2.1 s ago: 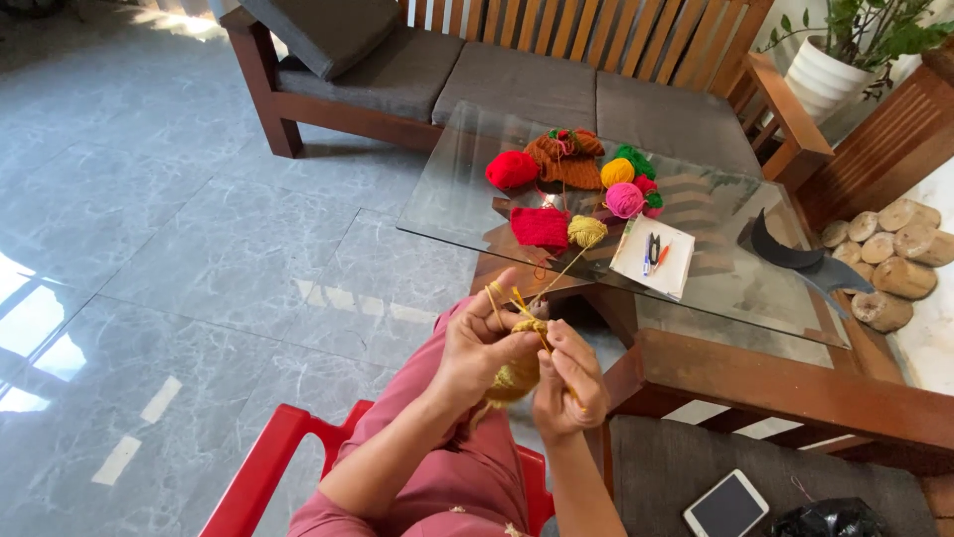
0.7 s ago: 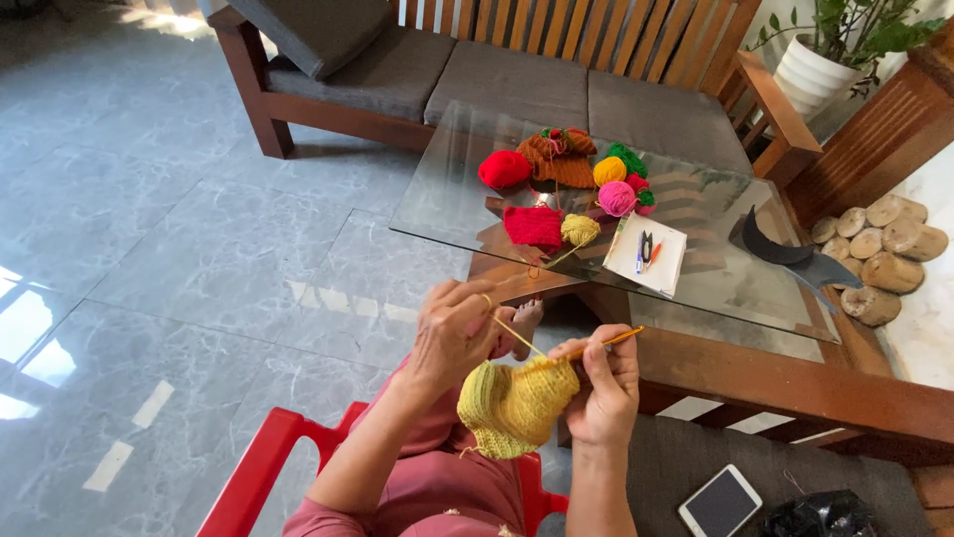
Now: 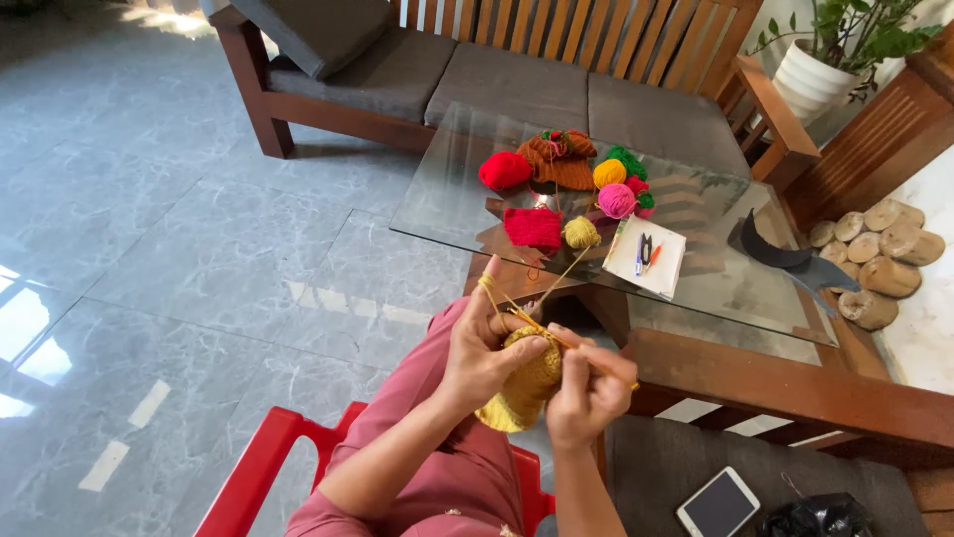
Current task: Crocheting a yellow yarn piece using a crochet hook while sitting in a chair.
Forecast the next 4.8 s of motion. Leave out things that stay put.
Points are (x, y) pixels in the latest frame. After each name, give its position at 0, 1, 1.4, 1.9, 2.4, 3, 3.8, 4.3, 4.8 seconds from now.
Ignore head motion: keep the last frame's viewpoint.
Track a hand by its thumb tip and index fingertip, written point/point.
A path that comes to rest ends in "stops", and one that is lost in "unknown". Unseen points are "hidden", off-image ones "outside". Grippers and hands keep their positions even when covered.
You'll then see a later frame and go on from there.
orange crochet hook: (569, 345) (604, 354) (594, 350) (538, 337) (598, 358) (596, 369) (593, 375) (577, 363) (569, 338)
yellow crocheted piece: (519, 382) (496, 392) (506, 395) (507, 391) (491, 396) (507, 382) (518, 378) (510, 364) (515, 403)
left hand: (542, 340)/(494, 260) (524, 340)/(521, 274) (532, 342)/(519, 273) (528, 334)/(498, 262) (517, 343)/(522, 285) (517, 333)/(505, 272) (514, 339)/(511, 272) (536, 345)/(501, 269) (535, 339)/(481, 266)
right hand: (574, 350)/(586, 350) (620, 353)/(619, 350) (608, 353)/(611, 348) (550, 356)/(549, 355) (609, 362)/(616, 359) (597, 369)/(616, 370) (595, 380)/(618, 384) (579, 369)/(603, 373) (584, 352)/(602, 350)

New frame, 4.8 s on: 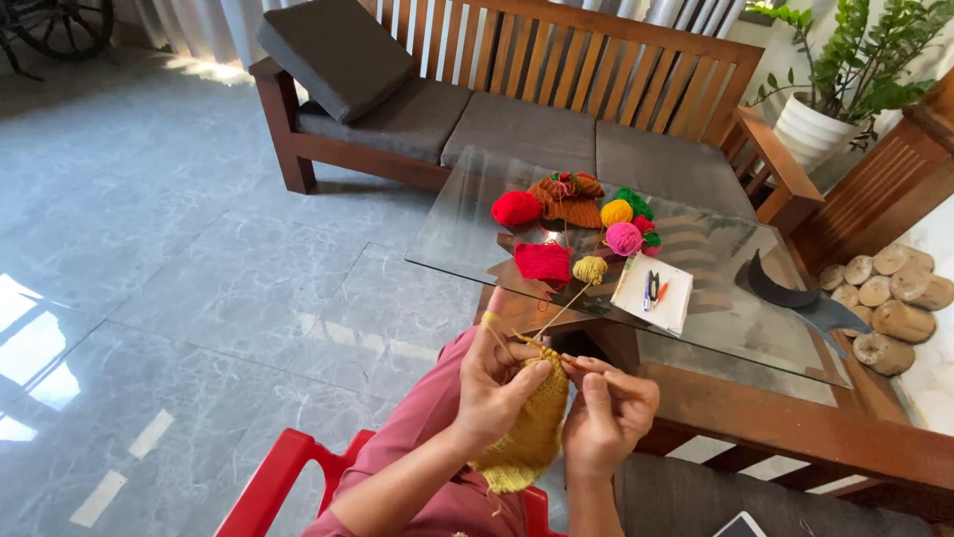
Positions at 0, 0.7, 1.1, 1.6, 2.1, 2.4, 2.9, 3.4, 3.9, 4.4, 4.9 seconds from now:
orange crochet hook: (578, 364) (571, 366) (600, 379) (608, 379) (584, 374) (601, 373) (597, 379) (596, 373) (611, 376) (623, 387) (560, 391)
yellow crocheted piece: (526, 425) (521, 432) (523, 415) (520, 428) (524, 433) (536, 408) (531, 442) (539, 432) (531, 420) (529, 421) (510, 433)
left hand: (546, 364)/(496, 294) (545, 367)/(501, 293) (532, 359)/(511, 293) (537, 361)/(534, 314) (548, 367)/(524, 306) (540, 357)/(546, 348) (538, 352)/(516, 375) (554, 409)/(552, 324) (543, 379)/(547, 337) (541, 376)/(542, 334) (545, 368)/(537, 320)
right hand: (593, 379)/(610, 377) (586, 377)/(596, 383) (612, 385)/(627, 387) (615, 381)/(626, 380) (583, 378)/(588, 371) (601, 380)/(606, 380) (613, 387)/(612, 383) (610, 375)/(606, 375) (628, 373)/(615, 373) (632, 383)/(623, 388) (558, 389)/(563, 390)

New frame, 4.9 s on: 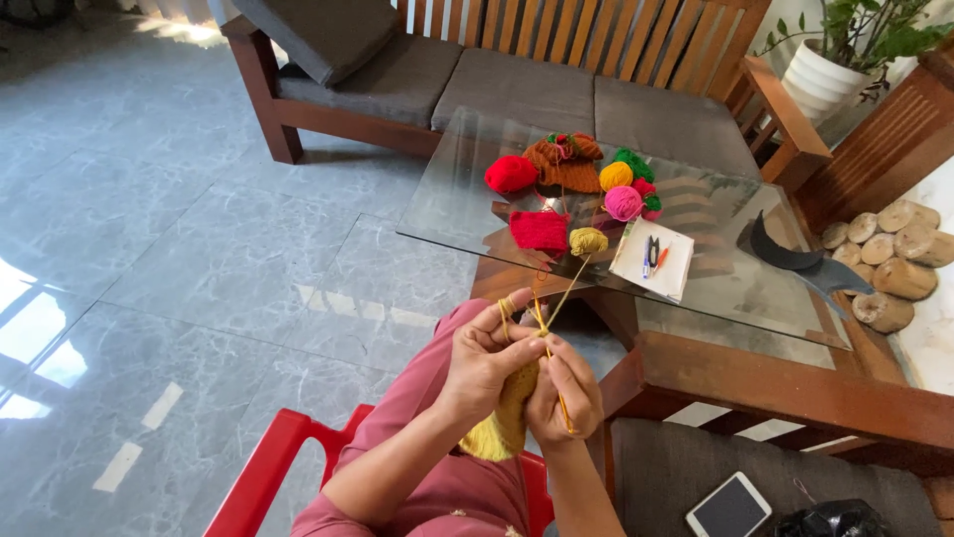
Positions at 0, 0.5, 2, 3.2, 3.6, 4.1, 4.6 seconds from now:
orange crochet hook: (553, 365) (602, 386) (611, 374) (566, 351) (600, 356) (611, 358) (574, 356)
yellow crocheted piece: (502, 409) (510, 393) (494, 405) (517, 399) (515, 391) (493, 422) (523, 388)
left hand: (538, 343)/(529, 292) (531, 342)/(527, 301) (526, 345)/(495, 264) (533, 350)/(509, 273) (524, 343)/(507, 273) (519, 361)/(540, 308) (547, 353)/(519, 280)
right hand: (551, 363)/(556, 365) (600, 377)/(606, 380) (611, 371)/(618, 368) (565, 359)/(574, 360) (601, 363)/(613, 356) (624, 356)/(624, 356) (570, 357)/(577, 355)

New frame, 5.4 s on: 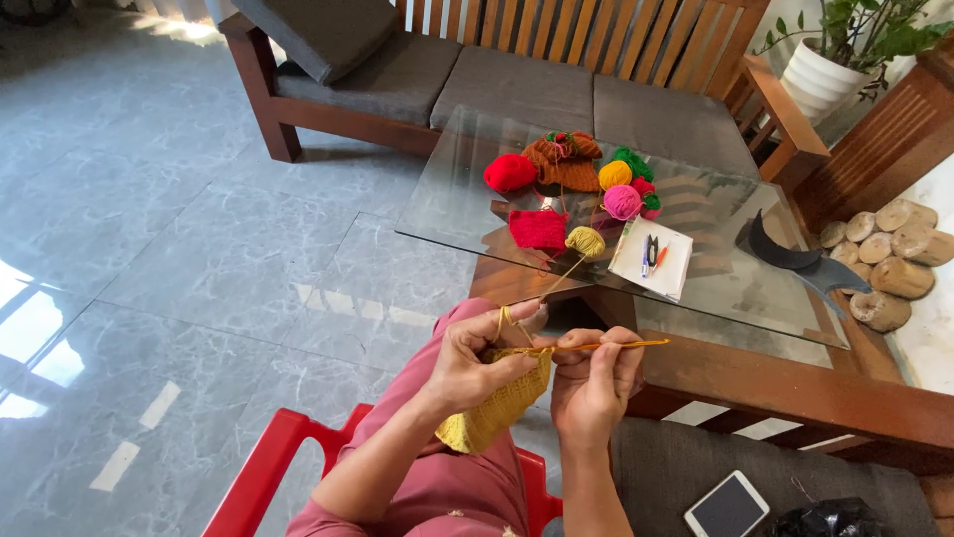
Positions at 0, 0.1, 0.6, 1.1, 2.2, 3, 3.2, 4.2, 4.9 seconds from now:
orange crochet hook: (595, 348) (600, 348) (611, 354) (612, 359) (561, 377) (611, 380) (609, 380) (553, 359) (617, 365)
yellow crocheted piece: (495, 403) (494, 403) (498, 396) (499, 395) (500, 402) (494, 416) (492, 413) (491, 417) (488, 426)
left hand: (535, 357)/(538, 309) (535, 359)/(538, 309) (525, 357)/(537, 349) (529, 358)/(541, 323) (533, 351)/(518, 287) (533, 363)/(512, 345) (531, 356)/(503, 341) (534, 356)/(486, 267) (531, 368)/(515, 276)
right hand: (613, 347)/(603, 341) (616, 348)/(606, 344) (619, 355)/(610, 350) (619, 358)/(616, 350) (558, 379)/(567, 379) (608, 374)/(609, 377) (603, 372)/(608, 378) (550, 361)/(551, 360) (617, 364)/(616, 364)

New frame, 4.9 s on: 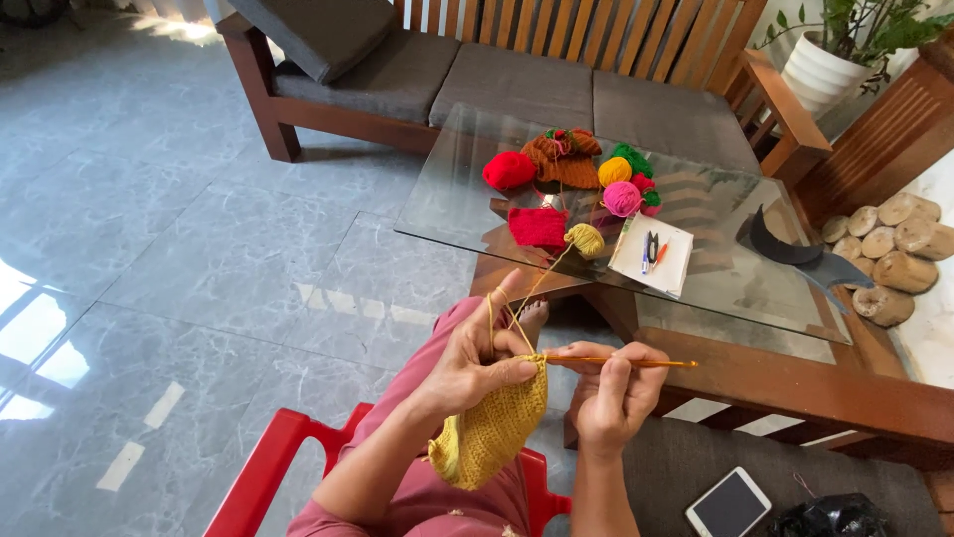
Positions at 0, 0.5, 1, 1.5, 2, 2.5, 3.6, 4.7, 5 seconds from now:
orange crochet hook: (619, 361) (569, 354) (610, 346) (595, 355) (589, 355) (570, 360) (589, 353) (572, 350) (600, 355)
yellow crocheted piece: (490, 424) (514, 402) (530, 421) (537, 424) (520, 416) (506, 408) (506, 407) (510, 411) (509, 401)
left hand: (533, 365)/(516, 273) (540, 344)/(491, 266) (501, 316)/(467, 339) (516, 324)/(494, 340) (550, 373)/(513, 265) (536, 353)/(492, 266) (533, 348)/(515, 275) stops
right hand: (618, 360)/(618, 360) (559, 356)/(569, 349) (615, 347)/(620, 345) (596, 354)/(603, 347) (594, 357)/(598, 356) (564, 359)/(571, 359) (591, 357)/(600, 354) (573, 357)/(582, 353) (605, 357)/(611, 353)

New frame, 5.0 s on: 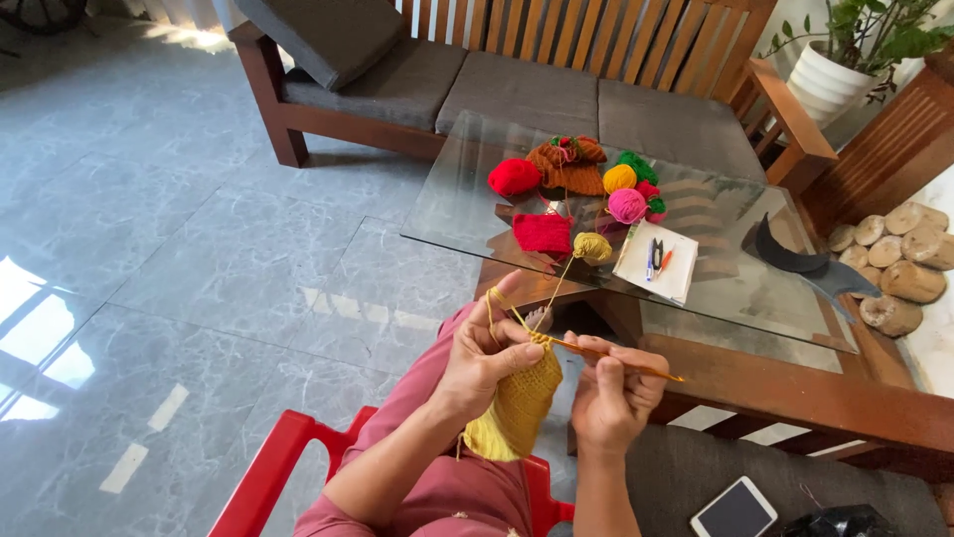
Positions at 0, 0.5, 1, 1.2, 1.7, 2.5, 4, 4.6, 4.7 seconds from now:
orange crochet hook: (605, 358) (619, 371) (617, 376) (616, 368) (596, 354) (597, 353) (619, 356) (570, 341) (574, 341)
yellow crocheted piece: (514, 403) (516, 420) (513, 403) (503, 425) (528, 383) (526, 404) (497, 413) (505, 401) (508, 395)
left hand: (538, 348)/(518, 276) (540, 354)/(527, 284) (523, 352)/(527, 292) (524, 357)/(539, 312) (549, 371)/(536, 295) (559, 369)/(511, 265) (534, 364)/(531, 283) (555, 359)/(541, 283) (563, 349)/(544, 301)
right hand: (610, 360)/(616, 356) (620, 371)/(629, 367) (619, 377)/(627, 374) (622, 368)/(631, 364) (593, 351)/(595, 353) (602, 351)/(611, 354) (628, 357)/(628, 349) (579, 342)/(579, 341) (579, 342)/(581, 342)

